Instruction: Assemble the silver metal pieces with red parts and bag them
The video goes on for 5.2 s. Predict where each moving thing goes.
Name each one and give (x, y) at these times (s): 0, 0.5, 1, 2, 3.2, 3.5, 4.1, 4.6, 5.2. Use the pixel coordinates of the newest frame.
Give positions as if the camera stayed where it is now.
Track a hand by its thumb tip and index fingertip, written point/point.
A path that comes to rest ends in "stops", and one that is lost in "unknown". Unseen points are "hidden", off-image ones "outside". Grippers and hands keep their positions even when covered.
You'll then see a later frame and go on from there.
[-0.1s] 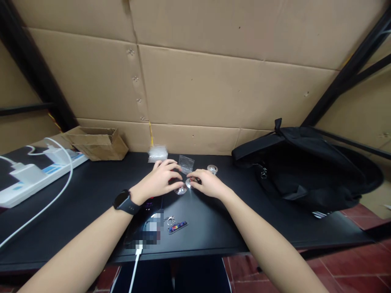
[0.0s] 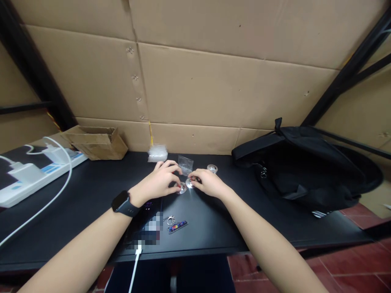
silver disc with red part: (181, 188) (179, 187) (182, 176) (187, 171) (196, 172) (196, 173) (199, 182) (197, 180) (192, 177)
silver disc with red part: (191, 183) (193, 183) (188, 176) (188, 171) (198, 172) (198, 173) (200, 182) (198, 180) (193, 177)
small clear plastic bag: (185, 164) (184, 167) (184, 168) (180, 164) (198, 185) (200, 189) (188, 176) stops
left hand: (181, 188)/(181, 188) (180, 184)/(181, 186) (179, 173)/(178, 177) (182, 167)/(182, 169) (192, 200)/(194, 193) (190, 195)/(196, 196) (188, 190)/(196, 186) (187, 194)/(196, 189) (186, 194)/(197, 192)
right hand: (192, 183)/(188, 180) (197, 181)/(197, 183) (192, 176)/(192, 179) (189, 172)/(187, 162) (199, 176)/(197, 161) (200, 178)/(197, 162) (204, 188)/(196, 180) (201, 188)/(194, 179) (194, 184)/(195, 171)

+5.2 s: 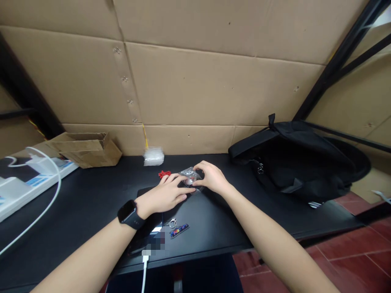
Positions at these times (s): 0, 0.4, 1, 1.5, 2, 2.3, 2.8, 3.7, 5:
silver disc with red part: (191, 177) (192, 177) (190, 177) (189, 175) (189, 177) (187, 181) (188, 180) (175, 161) (170, 156)
silver disc with red part: (192, 177) (193, 177) (191, 177) (190, 175) (189, 177) (187, 181) (189, 179) (176, 161) (171, 156)
small clear plastic bag: (189, 176) (193, 183) (190, 180) (189, 175) (188, 177) (186, 181) (187, 180) (171, 162) (169, 156)
left hand: (186, 195)/(197, 192) (175, 191)/(190, 191) (183, 182)/(184, 182) (181, 177)/(181, 171) (185, 182)/(189, 177) (183, 184)/(184, 179) (181, 179)/(180, 183) (159, 162)/(160, 164) (153, 196)/(154, 191)
right hand: (193, 184)/(194, 171) (191, 180)/(190, 170) (198, 180)/(199, 179) (199, 173)/(201, 180) (195, 181)/(191, 177) (194, 181)/(188, 176) (197, 179)/(193, 170) (182, 162)/(180, 162) (211, 173)/(207, 162)

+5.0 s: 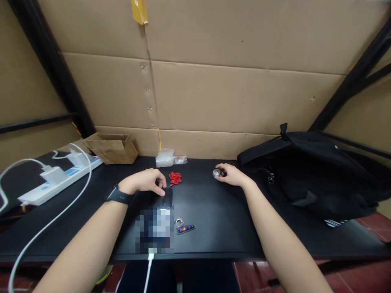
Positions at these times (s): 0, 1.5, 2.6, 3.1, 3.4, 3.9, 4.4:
silver metal disc: (217, 173) (210, 168) (188, 172) (188, 173) (188, 174) stops
small red part: hidden (181, 174) (186, 172) (187, 174) (187, 174) stops
left hand: (163, 196)/(164, 190) (181, 175)/(182, 175) (187, 173)/(188, 174) stops
right hand: (219, 179)/(215, 168) (212, 174)/(209, 163) (188, 184)/(192, 167) (188, 185)/(191, 168) (187, 185)/(191, 169) (189, 186)/(189, 168) (192, 178)/(192, 178)

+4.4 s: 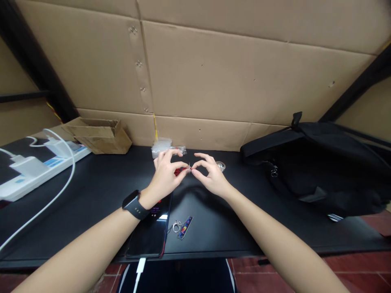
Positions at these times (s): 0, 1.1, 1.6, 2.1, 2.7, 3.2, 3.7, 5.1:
silver metal disc: (191, 169) (200, 181) (203, 179) stops
silver metal disc: (221, 166) hidden (218, 163) (220, 164) (212, 159) (190, 165) (189, 167) (192, 178)
small red part: (191, 168) (203, 178) (205, 176) stops
small red part: hidden hidden (177, 168) (184, 168) (183, 168) (187, 165) (188, 167) (193, 172)
left hand: (187, 168)/(188, 169) (174, 173)/(174, 172) (179, 173)/(178, 173) (183, 169)/(183, 168) (184, 167)/(184, 169) (188, 166)/(190, 166) (186, 166)/(189, 167) (191, 174)/(192, 174)
right hand: (194, 170)/(193, 170) (205, 176)/(204, 177) (212, 166)/(211, 165) (219, 169)/(217, 163) (211, 165)/(208, 159) (192, 175)/(189, 161) (190, 176)/(191, 161) (196, 171)/(195, 173)

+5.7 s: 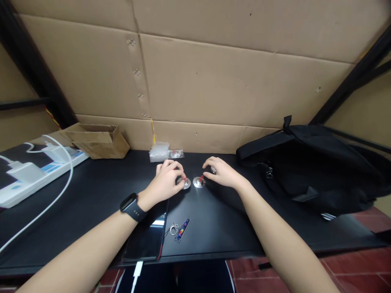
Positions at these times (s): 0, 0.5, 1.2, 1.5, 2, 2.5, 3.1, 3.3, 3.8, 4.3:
silver metal disc: (199, 182) (198, 182) (198, 182) (196, 177) (189, 169) (189, 169) (193, 170) (192, 171) (190, 175) (192, 175)
silver metal disc: (186, 184) (185, 188) (184, 185) (185, 174) (187, 169) (188, 170) (193, 170) (193, 171) (191, 174) (192, 174)
small red part: (202, 179) (202, 177) (200, 178) hidden hidden hidden (198, 170) stops
small red part: (185, 179) (184, 185) (182, 180) (182, 177) (182, 173) (183, 168) (188, 170) (189, 171) hidden hidden
left hand: (185, 180)/(185, 181) (184, 186)/(186, 187) (183, 181)/(182, 183) (181, 170)/(181, 173) (185, 167)/(185, 171) (186, 168)/(185, 171) (158, 156)/(159, 154) (155, 158)/(157, 155) (154, 158)/(154, 153) (155, 162)/(157, 157)
right hand: (203, 174)/(202, 170) (201, 180)/(200, 180) (200, 180)/(200, 183) (199, 175)/(199, 178) (193, 169)/(193, 171) (191, 171)/(193, 166) (193, 177)/(192, 165) (193, 180)/(193, 166) (196, 182)/(190, 167) (196, 183)/(190, 166)

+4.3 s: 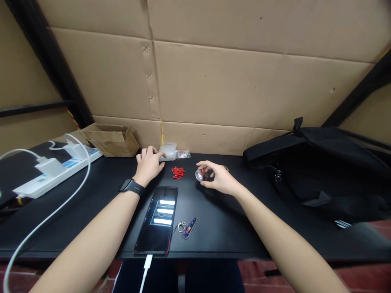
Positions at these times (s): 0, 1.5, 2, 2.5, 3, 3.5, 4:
silver metal disc: (200, 174) (202, 174) (207, 176) (215, 177) (214, 183) (209, 183) (205, 184)
silver metal disc: (199, 174) (201, 174) (206, 176) (214, 177) (212, 183) (207, 183) (204, 184)
small red part: (204, 172) (206, 172) (211, 172) (216, 176) (216, 180) hidden hidden
small clear plastic bag: (163, 157) (192, 168) (195, 176) (200, 178) stops
left hand: (163, 162)/(165, 157) (188, 177)/(187, 179) (197, 198)/(198, 191) (202, 204)/(207, 193) (202, 206)/(209, 194) (200, 204)/(209, 194) (200, 206)/(208, 197)
right hand: (203, 184)/(197, 166) (205, 185)/(199, 163) (210, 185)/(204, 168) (214, 189)/(210, 177) (213, 194)/(210, 183) (207, 192)/(207, 182) (211, 192)/(205, 183)

